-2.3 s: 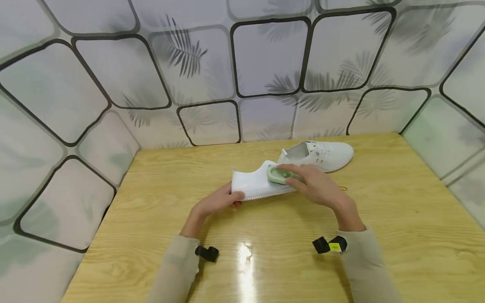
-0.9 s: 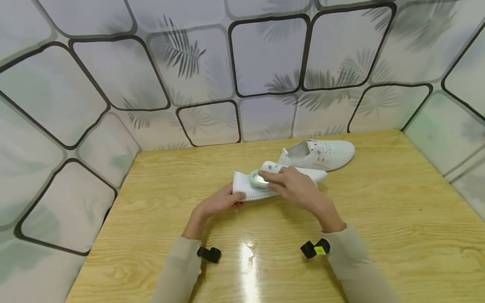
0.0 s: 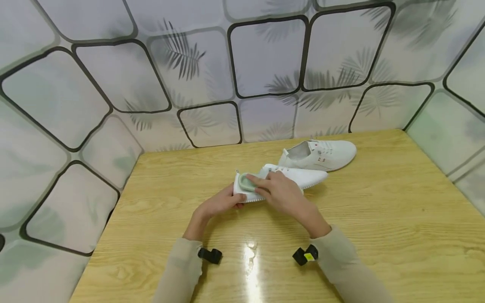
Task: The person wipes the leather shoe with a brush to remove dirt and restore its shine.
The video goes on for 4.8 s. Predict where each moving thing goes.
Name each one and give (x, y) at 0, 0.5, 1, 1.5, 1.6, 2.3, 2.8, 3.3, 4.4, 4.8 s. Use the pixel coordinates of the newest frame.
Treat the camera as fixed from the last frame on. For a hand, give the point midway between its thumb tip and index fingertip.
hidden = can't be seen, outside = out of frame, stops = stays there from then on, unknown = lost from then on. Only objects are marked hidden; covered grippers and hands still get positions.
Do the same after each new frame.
white leather shoe: (276, 174) (273, 181) (269, 185) (272, 190) (277, 174) (277, 174) (274, 182) (272, 191) (274, 182) (278, 174)
pale green shoe brush: (250, 183) (309, 174) (283, 176) (273, 181) (265, 183) (256, 184) (301, 175) (275, 182) (314, 170) (261, 185)
right hand: (254, 183) (305, 170) (285, 173) (275, 179) (269, 181) (261, 184) (298, 172) (278, 179) (311, 168) (264, 183)

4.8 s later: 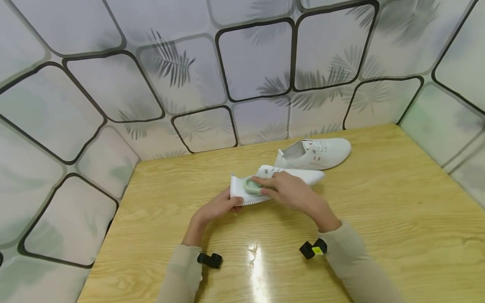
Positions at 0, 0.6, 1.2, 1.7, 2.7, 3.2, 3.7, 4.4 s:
white leather shoe: (273, 175) (270, 183) (271, 183) (270, 183) (272, 188) (278, 192) stops
pale green shoe brush: (255, 187) (307, 172) (298, 173) (290, 165) (298, 175) (317, 177) (319, 180) (315, 185)
right hand: (259, 184) (304, 167) (296, 170) (291, 163) (298, 170) (317, 174) (316, 176) (314, 181)

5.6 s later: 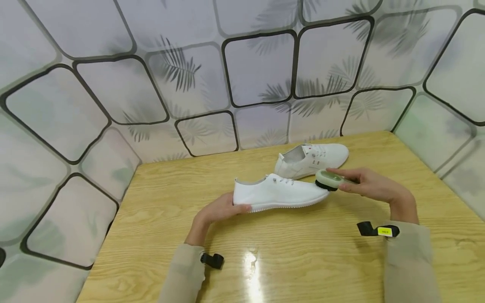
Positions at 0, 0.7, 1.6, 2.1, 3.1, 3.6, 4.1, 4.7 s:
white leather shoe: (278, 193) (278, 195) (276, 193) (276, 193) (279, 199) (279, 200) (280, 203) (282, 204)
pale green shoe brush: (331, 180) (326, 184) (309, 188) (314, 194) (318, 184) (313, 185) (316, 191) (326, 193)
right hand: (330, 179) (325, 182) (310, 185) (315, 190) (318, 181) (314, 183) (316, 187) (322, 191)

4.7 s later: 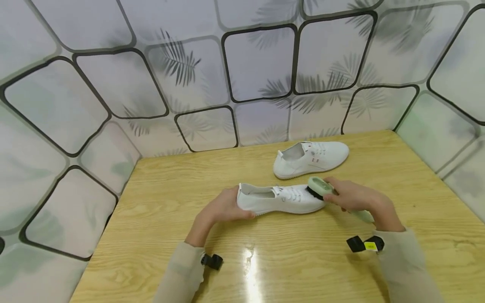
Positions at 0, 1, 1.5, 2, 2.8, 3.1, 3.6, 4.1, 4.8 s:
pale green shoe brush: (324, 190) (325, 187) (320, 186) (315, 185) (315, 189) (315, 191) (312, 185) (311, 184) (311, 179)
left hand: (254, 203) (254, 203) (254, 202) (252, 197) (251, 197) (250, 199) (247, 201) (245, 203) (245, 199)

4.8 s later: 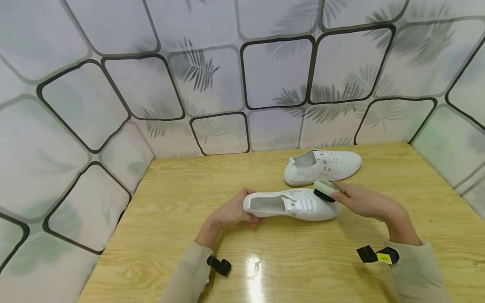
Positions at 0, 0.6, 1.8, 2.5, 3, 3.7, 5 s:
pale green shoe brush: (328, 190) (332, 191) (307, 187) (320, 187) (320, 188) (320, 184) (317, 190)
right hand: (327, 186) (329, 189) (309, 183) (315, 184) stops

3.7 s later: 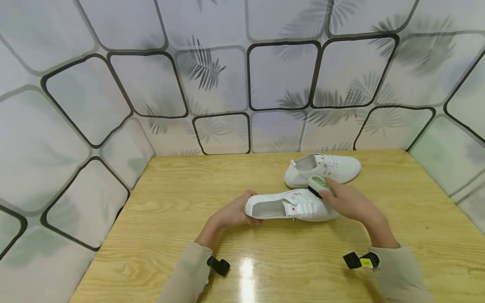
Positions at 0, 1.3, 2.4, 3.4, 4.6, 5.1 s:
pale green shoe brush: (321, 187) (318, 192) (315, 189) (310, 190) (321, 190) (311, 191)

